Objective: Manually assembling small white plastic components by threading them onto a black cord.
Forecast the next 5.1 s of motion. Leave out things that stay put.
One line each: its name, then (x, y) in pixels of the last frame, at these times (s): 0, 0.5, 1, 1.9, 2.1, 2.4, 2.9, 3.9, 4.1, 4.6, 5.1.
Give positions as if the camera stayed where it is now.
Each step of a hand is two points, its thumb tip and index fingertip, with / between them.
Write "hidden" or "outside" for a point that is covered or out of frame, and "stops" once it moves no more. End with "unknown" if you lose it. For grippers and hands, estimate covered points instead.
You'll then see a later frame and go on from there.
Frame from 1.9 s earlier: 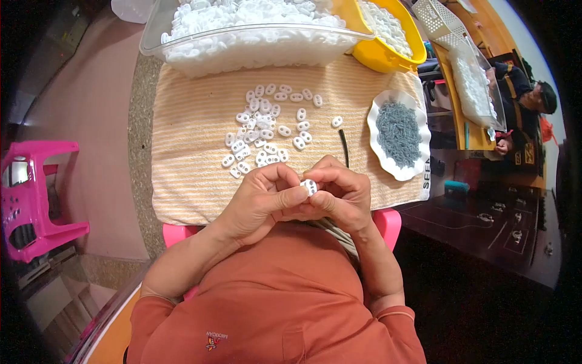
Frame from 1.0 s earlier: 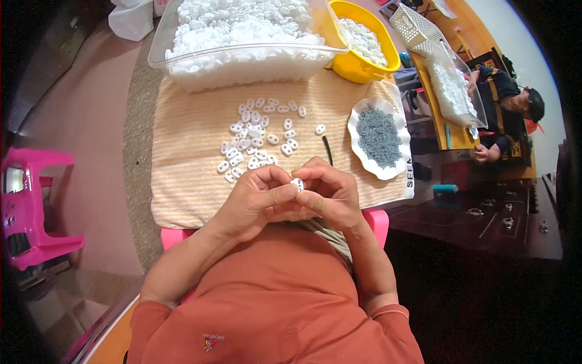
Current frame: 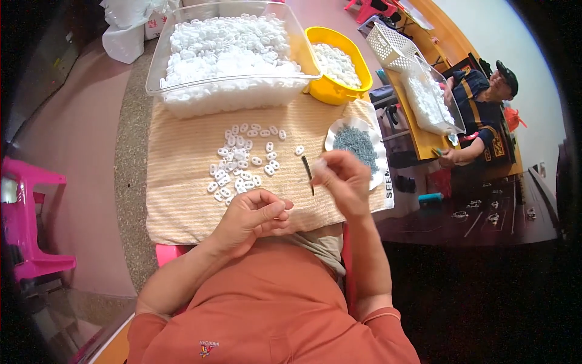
small white plastic insert: hidden hidden hidden hidden hidden hidden hidden (257, 157) (262, 160) (261, 176) (261, 181)
left hand: (280, 205)/(281, 206) (281, 203)/(281, 204) (272, 196)/(272, 196) (254, 182)/(254, 181) (250, 180)/(251, 179) (238, 172)/(238, 172) (232, 169)/(232, 169) (238, 170)/(238, 170) (239, 170)/(239, 169) (252, 176)/(256, 175) (255, 179)/(257, 176)
right hand: (317, 169)/(320, 161) (353, 94)/(354, 87) (308, 174)/(308, 164) (283, 176)/(280, 166) (275, 165)/(274, 156) (254, 161)/(255, 153) (257, 162)/(255, 153) (266, 160)/(269, 154) (267, 159)/(270, 153) (264, 181)/(264, 180) (312, 183)/(313, 178)

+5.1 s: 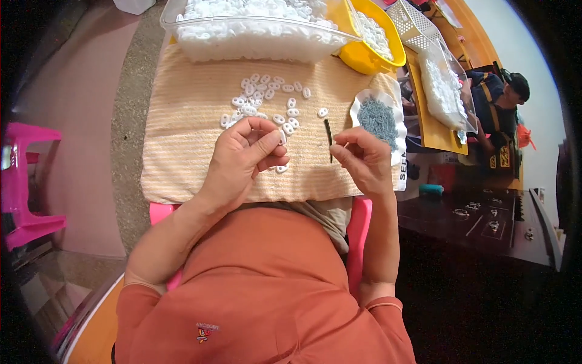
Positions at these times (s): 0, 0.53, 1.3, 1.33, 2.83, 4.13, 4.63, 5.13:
small white plastic insert: (282, 137) (286, 140) (285, 143) (285, 143) (294, 154) (297, 158) (294, 154) (293, 155)
left hand: (275, 134)/(277, 132) (280, 141)/(281, 137) (282, 145)/(285, 137) (282, 145)/(285, 137) (287, 156)/(289, 149) (292, 159)/(296, 155) (287, 155)/(292, 149) (287, 157)/(291, 149)
right hand: (333, 149)/(335, 143) (330, 151)/(325, 143) (323, 153)/(322, 145) (322, 154)/(321, 146) (306, 153)/(304, 145) (304, 156)/(302, 152) (303, 157)/(298, 152) (300, 157)/(297, 152)

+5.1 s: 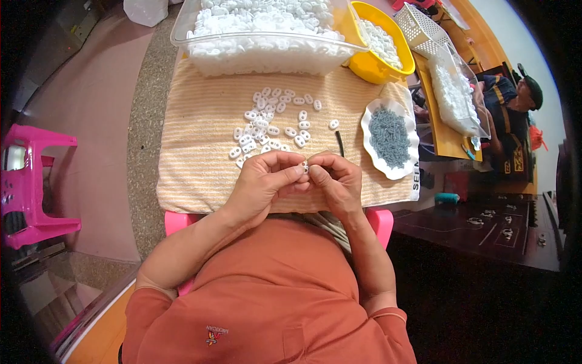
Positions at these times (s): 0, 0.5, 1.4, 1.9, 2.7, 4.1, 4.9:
right hand: (311, 169)/(308, 164) (313, 168)/(308, 166) (313, 168)/(309, 167) (311, 171)/(307, 173) (313, 169)/(307, 165) (315, 167)/(311, 161) (309, 141)/(310, 133)

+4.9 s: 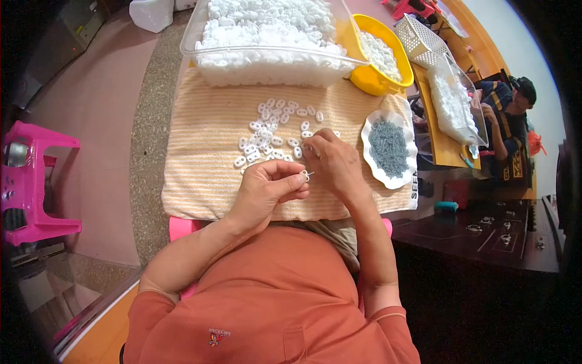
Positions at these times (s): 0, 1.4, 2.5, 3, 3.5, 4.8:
white oval two-hole plastic shell: (307, 147) (324, 164) (319, 170) (317, 173) (318, 174) (313, 177)
right hand: (311, 152)/(311, 144) (320, 173)/(318, 158) (319, 177)/(316, 160) (318, 181)/(313, 164) (319, 181)/(314, 163) (315, 185)/(309, 168)

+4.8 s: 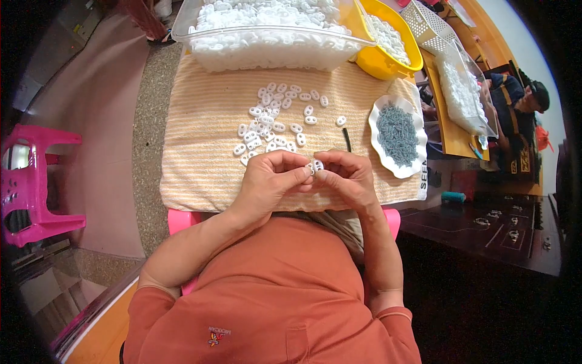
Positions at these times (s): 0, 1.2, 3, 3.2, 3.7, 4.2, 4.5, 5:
white oval two-hole plastic shell: (317, 166) (319, 169) (318, 179) (317, 181) (318, 181) (344, 155) (446, 77) hidden
left hand: (308, 170)/(309, 164) (312, 173)/(313, 168) (311, 180)/(307, 179) (309, 181)/(305, 181) (311, 181)/(307, 182) (314, 179)/(311, 181) (314, 181)/(311, 183) (317, 183)/(317, 184)
right hand: (320, 174)/(313, 156) (323, 177)/(314, 159) (319, 189)/(314, 170) (317, 193)/(313, 172) (318, 192)/(315, 171) (344, 163)/(346, 143) (442, 76)/(445, 69) (403, 78)/(403, 74)

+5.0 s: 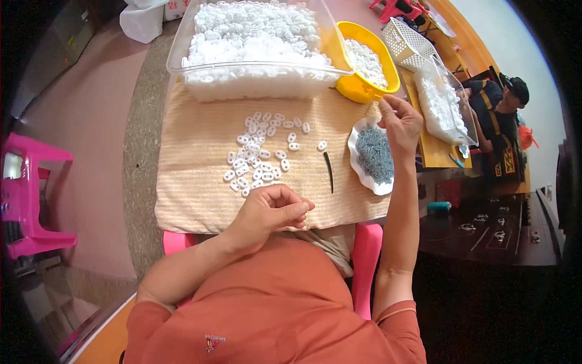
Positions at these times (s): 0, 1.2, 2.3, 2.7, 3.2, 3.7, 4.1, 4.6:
small white plastic insert: hidden hidden hidden hidden hidden (285, 175) (292, 186) (298, 195)
left hand: (302, 205)/(302, 206) (306, 208)/(305, 210) (309, 209)/(307, 213) (309, 209)/(306, 212) (305, 205)/(303, 207) (285, 181)/(286, 176) (287, 188)/(289, 187) (292, 194)/(296, 188)
right hand: (381, 102)/(381, 97) (302, 138)/(295, 129) (289, 155)/(284, 145) (288, 149)/(280, 143) (277, 151)/(274, 144) (294, 181)/(289, 172) (301, 195)/(297, 185) (365, 178)/(366, 170)

